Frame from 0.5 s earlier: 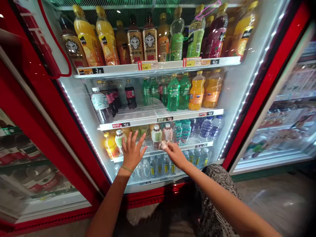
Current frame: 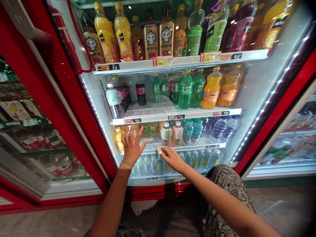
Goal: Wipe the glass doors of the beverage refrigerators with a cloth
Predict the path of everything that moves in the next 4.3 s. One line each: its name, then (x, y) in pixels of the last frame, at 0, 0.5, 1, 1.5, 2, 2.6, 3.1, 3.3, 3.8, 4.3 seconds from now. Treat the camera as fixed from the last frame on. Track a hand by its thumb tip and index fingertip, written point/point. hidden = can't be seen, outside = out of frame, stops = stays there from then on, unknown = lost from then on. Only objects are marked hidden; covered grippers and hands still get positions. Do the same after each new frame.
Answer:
small crumpled white cloth: (159, 151) (153, 139) (163, 118) (143, 124) (208, 116) (250, 115) (151, 125) (128, 128) (135, 158) (155, 148)
left hand: (146, 141)/(142, 128) (142, 141)/(139, 129) (134, 140)/(131, 128) (135, 138)/(133, 127) (173, 132)/(179, 121) (182, 134)/(188, 124) (137, 136)/(137, 128) (118, 137)/(117, 130) (128, 154)/(132, 149) (145, 147)/(147, 142)
right hand: (164, 151)/(159, 151) (158, 142)/(154, 141) (163, 126)/(159, 121) (150, 131)/(142, 128) (210, 123)/(205, 121) (240, 123)/(239, 116) (153, 133)/(148, 130) (131, 136)/(125, 132) (142, 161)/(137, 162) (160, 151)/(155, 151)

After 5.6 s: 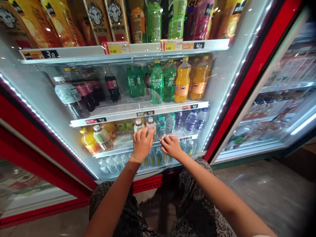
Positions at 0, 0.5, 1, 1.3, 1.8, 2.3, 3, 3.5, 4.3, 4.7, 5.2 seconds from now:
small crumpled white cloth: (162, 140) (182, 110) (170, 122) (171, 122) (174, 121) (190, 118) (212, 113) (195, 115) (206, 124) (196, 135) (214, 127)
left hand: (151, 136)/(154, 130) (162, 131)/(166, 126) (156, 133)/(158, 127) (152, 134)/(153, 129) (153, 134)/(155, 128) (154, 132)/(154, 127) (156, 133)/(157, 126) (173, 127)/(177, 116) (170, 135)/(174, 125) stops
right hand: (162, 143)/(161, 141) (177, 120)/(176, 118) (171, 126)/(171, 126) (175, 123)/(174, 122) (172, 124)/(171, 123) (182, 122)/(180, 122) (209, 114)/(207, 115) (196, 123)/(190, 118) (203, 134)/(197, 126) (197, 138)/(194, 134) (212, 130)/(210, 126)

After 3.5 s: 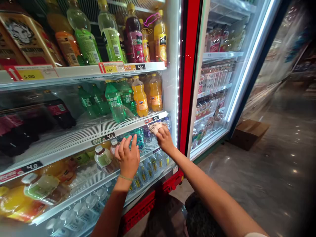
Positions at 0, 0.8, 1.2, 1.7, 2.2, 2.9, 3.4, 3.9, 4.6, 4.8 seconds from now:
small crumpled white cloth: (157, 128) (168, 134) (162, 146) (176, 135) (179, 127) (135, 170) (176, 143) (141, 153) (157, 136) (161, 131)
left hand: (136, 147)/(136, 136) (136, 157)/(136, 146) (137, 157)/(136, 146) (138, 156)/(136, 146) (137, 158)/(136, 147) (126, 171)/(130, 161) (126, 172)/(130, 162) (122, 174)/(127, 163) (126, 166)/(129, 156) (129, 165)/(132, 155)
right hand: (159, 135)/(153, 132) (168, 144)/(162, 137) (164, 149)/(161, 147) (175, 138)/(173, 134) (178, 131)/(177, 126) (137, 172)/(133, 172) (175, 146)/(174, 145) (141, 158)/(141, 156) unknown

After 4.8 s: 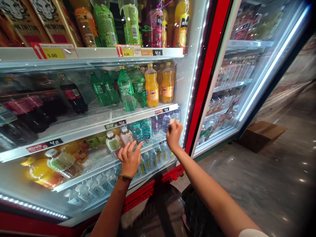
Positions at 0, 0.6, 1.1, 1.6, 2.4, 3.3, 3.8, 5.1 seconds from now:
small crumpled white cloth: (171, 122) (179, 131) (185, 118) (191, 116) (121, 138) (106, 130) hidden (184, 139)
left hand: (138, 151)/(142, 143) (145, 148)/(148, 140) (144, 149)/(149, 141) (143, 150)/(148, 141) (84, 164)/(82, 153) (67, 180)/(65, 167) (100, 168)/(102, 156) (151, 160)/(155, 153)
right hand: (171, 129)/(168, 126) (176, 135)/(174, 132) (178, 127)/(179, 120) (182, 123)/(183, 115) (122, 145)/(119, 143) (106, 143)/(101, 139) unknown

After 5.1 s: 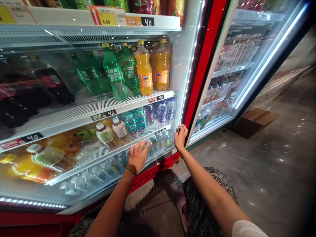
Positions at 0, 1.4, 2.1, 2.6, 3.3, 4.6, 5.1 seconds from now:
small crumpled white cloth: (180, 128) hidden (174, 131) (172, 131) (173, 132) stops
left hand: (145, 150)/(149, 143) (150, 148)/(156, 138) stops

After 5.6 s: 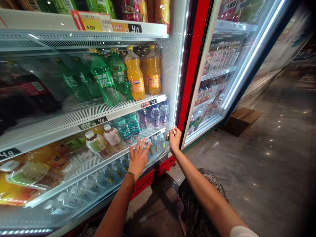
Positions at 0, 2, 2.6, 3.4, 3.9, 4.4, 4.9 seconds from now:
small crumpled white cloth: hidden (105, 150) (119, 129) (145, 111) (178, 114) (175, 128) (172, 141)
left hand: (146, 153)/(151, 143) (78, 178)/(68, 168) (106, 157)/(101, 146) (127, 145)/(124, 134) (141, 147)/(142, 137) (143, 156)/(148, 147) (140, 163)/(146, 152)

